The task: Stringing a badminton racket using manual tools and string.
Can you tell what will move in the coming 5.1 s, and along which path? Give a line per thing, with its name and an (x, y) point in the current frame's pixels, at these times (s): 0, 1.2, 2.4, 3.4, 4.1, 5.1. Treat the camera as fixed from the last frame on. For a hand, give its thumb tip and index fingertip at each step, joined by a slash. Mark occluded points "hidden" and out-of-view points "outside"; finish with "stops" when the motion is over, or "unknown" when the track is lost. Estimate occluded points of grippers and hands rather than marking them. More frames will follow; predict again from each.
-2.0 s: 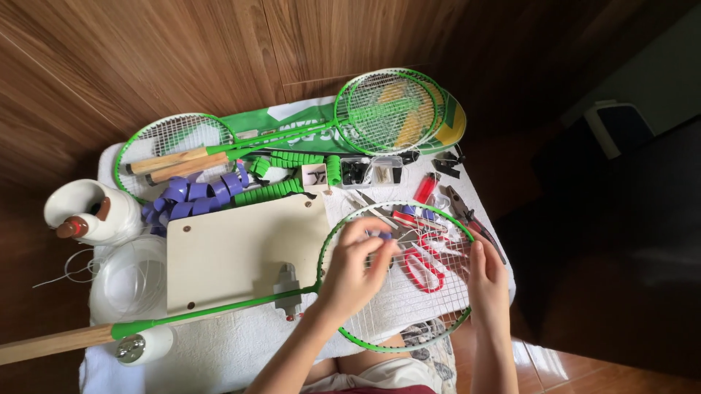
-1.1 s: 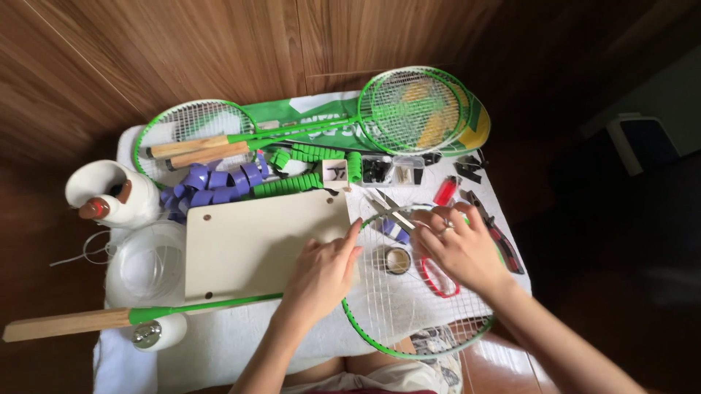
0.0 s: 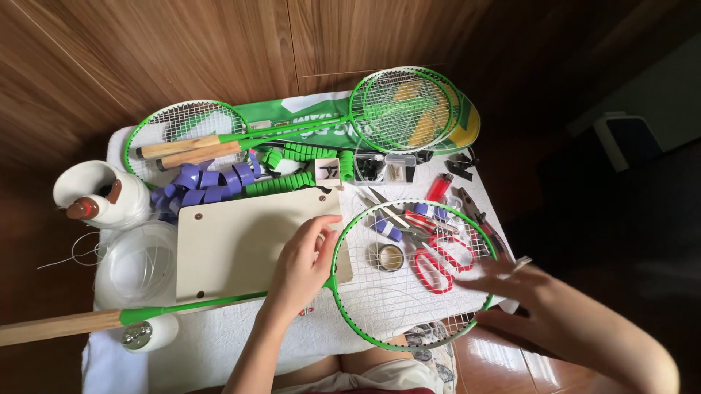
white racket string: (449, 279) (396, 262) (403, 327) (397, 342) (393, 340) (395, 329)
left hand: (337, 236)/(339, 218) (345, 244)/(343, 230) (383, 349)/(368, 353) (390, 350)/(402, 353) (391, 348)/(394, 350) (376, 336)/(394, 350)
right hand: (487, 312)/(464, 282) (391, 296)/(389, 262) (459, 312)/(468, 284) (456, 298)/(461, 276) (457, 298)/(459, 283) (407, 336)/(398, 323)

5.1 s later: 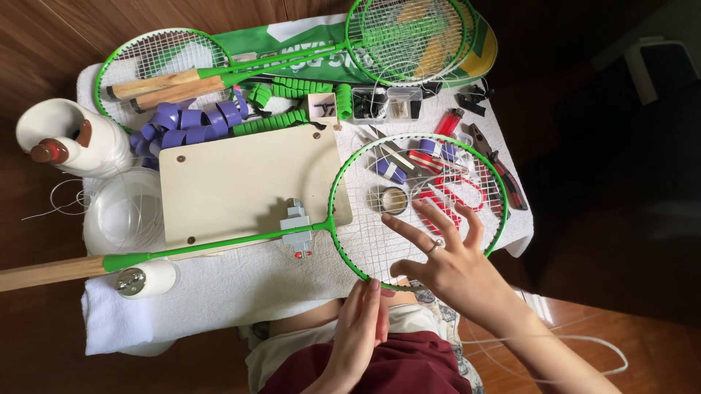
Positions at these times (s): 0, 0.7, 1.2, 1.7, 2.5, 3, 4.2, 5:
white racket string: (392, 276) (394, 276) (394, 277) (398, 289) (394, 293) (394, 310) (389, 316) (367, 307)
left hand: (373, 284)/(391, 298) (372, 283)/(387, 300) (377, 286)/(389, 302) (394, 298)/(396, 299) (382, 301)/(388, 301) (373, 297)/(386, 306) (357, 307)/(373, 302) (339, 320)/(339, 336)
right hand: (404, 282)/(395, 270) (402, 275)/(403, 270) (401, 280)/(403, 274) (406, 300)/(405, 273) (408, 302)/(401, 271) (407, 302)/(400, 267) (408, 302)/(401, 284) (411, 301)/(403, 283)

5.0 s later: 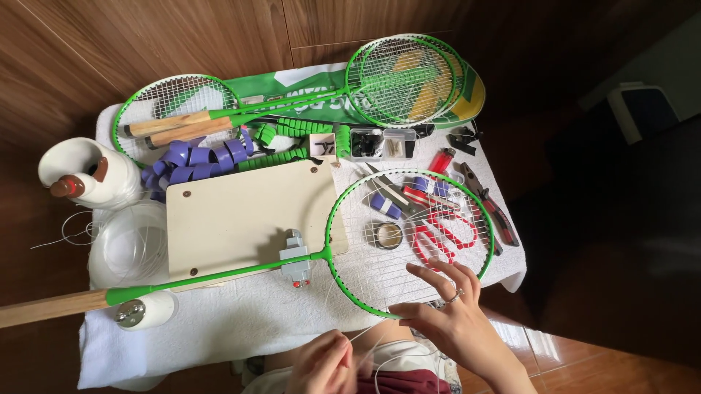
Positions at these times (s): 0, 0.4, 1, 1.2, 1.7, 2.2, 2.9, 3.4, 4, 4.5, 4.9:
white racket string: (364, 334) (363, 353) (364, 332) (374, 244) (371, 238) (414, 200) (400, 291) (389, 318) (383, 358) (380, 342) (382, 340)
left hand: (336, 346)/(336, 363) (315, 366)/(343, 364) (296, 243)/(300, 226) (330, 221)/(324, 204) (332, 226)/(328, 204) (331, 225)/(328, 205) (330, 226)/(329, 205) (330, 224)/(328, 205) (327, 222)/(324, 207) (346, 332)/(361, 337) (390, 339)/(394, 346)
right hand: (405, 327)/(397, 309) (405, 329)/(398, 310) (397, 253)/(386, 242) (376, 250)/(361, 236) (379, 249)/(370, 235) (424, 184)/(425, 183) (410, 305)/(398, 289) (398, 332)/(382, 323) outside (425, 329)/(421, 315) (426, 327)/(423, 313)

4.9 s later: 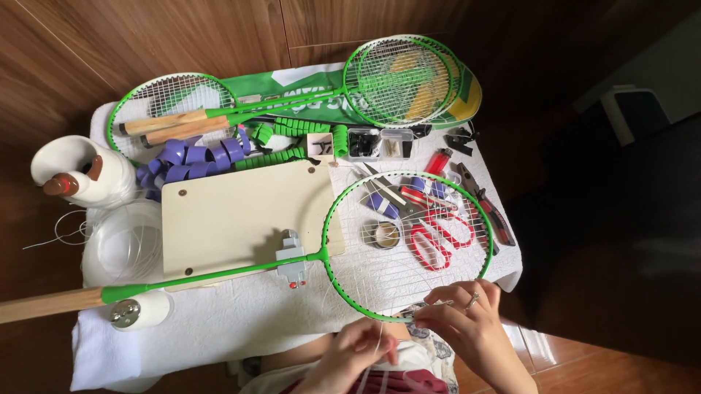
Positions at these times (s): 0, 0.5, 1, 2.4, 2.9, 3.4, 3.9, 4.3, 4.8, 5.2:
white racket string: (380, 339) (342, 355) (379, 341) (385, 343) (376, 341) (350, 353) (322, 347) (324, 350) (378, 205) (362, 178)
left hand: (388, 339)/(392, 345) (294, 384)/(303, 369) (386, 329)/(398, 339) (387, 325)/(403, 338) (366, 339)/(370, 338) (315, 381)/(310, 390) (234, 393)/outside (236, 336)/(254, 328) (338, 210)/(330, 194) (337, 218)/(328, 219)
right hand: (425, 326)/(422, 312) (424, 322)/(417, 306) (421, 324)/(417, 308) (421, 322)/(420, 309) (419, 325)/(418, 313) (416, 326)/(417, 312) (414, 324)/(415, 310) (420, 332)/(420, 312) (402, 218)/(379, 207) (367, 176)/(364, 172)

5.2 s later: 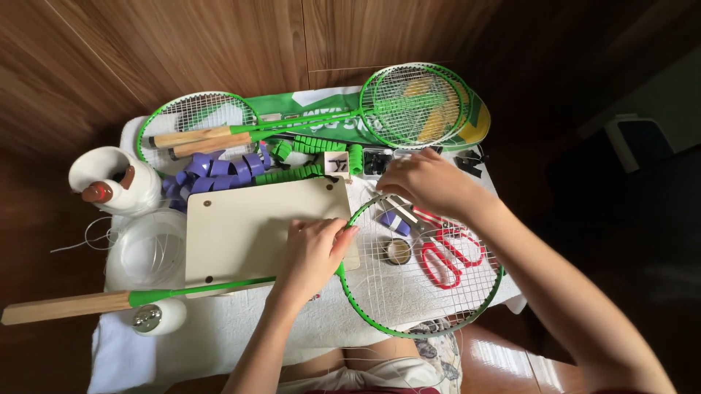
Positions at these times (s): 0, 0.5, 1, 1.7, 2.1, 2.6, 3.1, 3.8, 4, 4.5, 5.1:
white racket string: (381, 195) (372, 196) (373, 150) (378, 193) (375, 195) (380, 200) (375, 198) (375, 187) (368, 183) (340, 171) (370, 184)
left hand: (355, 232)/(346, 233) (353, 231)/(344, 238) (353, 232)/(343, 240) (371, 193)/(371, 194) (370, 199)/(359, 199) (374, 201)/(388, 198) (372, 203)/(371, 201) (378, 175)/(383, 193) (350, 159)/(353, 145) (316, 159)/(319, 172) (356, 178)/(366, 184)
right hand: (385, 193)/(382, 189) (380, 197)/(385, 193) (380, 128)/(374, 121) (484, 240)/(480, 225) (486, 240)/(483, 227) (484, 242)/(484, 231) (482, 243)/(482, 230) stops

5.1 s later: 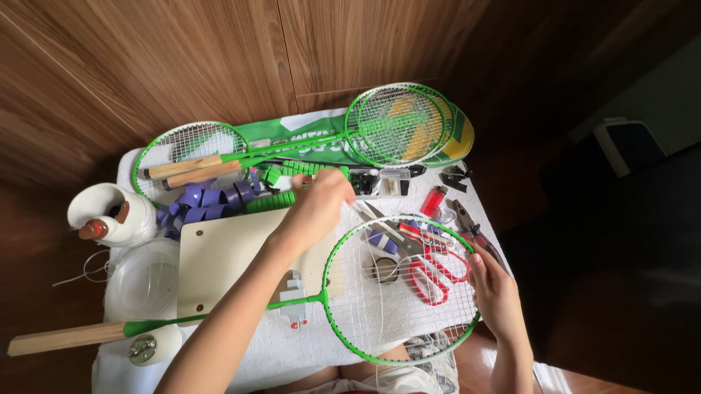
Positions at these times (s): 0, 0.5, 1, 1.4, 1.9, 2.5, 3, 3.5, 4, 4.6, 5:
white racket string: (355, 206) (315, 181) (352, 205) (195, 130) (334, 201) outside (364, 335) (363, 348) (364, 343) (366, 346) (366, 350)
left hand: (342, 200)/(353, 206) (263, 142)/(268, 144) (345, 199)/(345, 207) (90, 111)/(108, 110) (292, 147)/(276, 134) (344, 362)/(336, 384) (350, 341)/(367, 352) (351, 355)/(367, 354) (364, 356)/(365, 358) (365, 357)/(356, 370) (371, 351)/(364, 367)
right hand: (472, 258)/(468, 246) (474, 258)/(470, 247) (473, 259)/(470, 245) (474, 258)/(470, 244) (476, 260)/(472, 246) (388, 298)/(379, 286) (391, 286)/(369, 281) (400, 303)/(400, 285) (478, 300)/(507, 270) (470, 297)/(490, 270) (386, 297)/(373, 289)

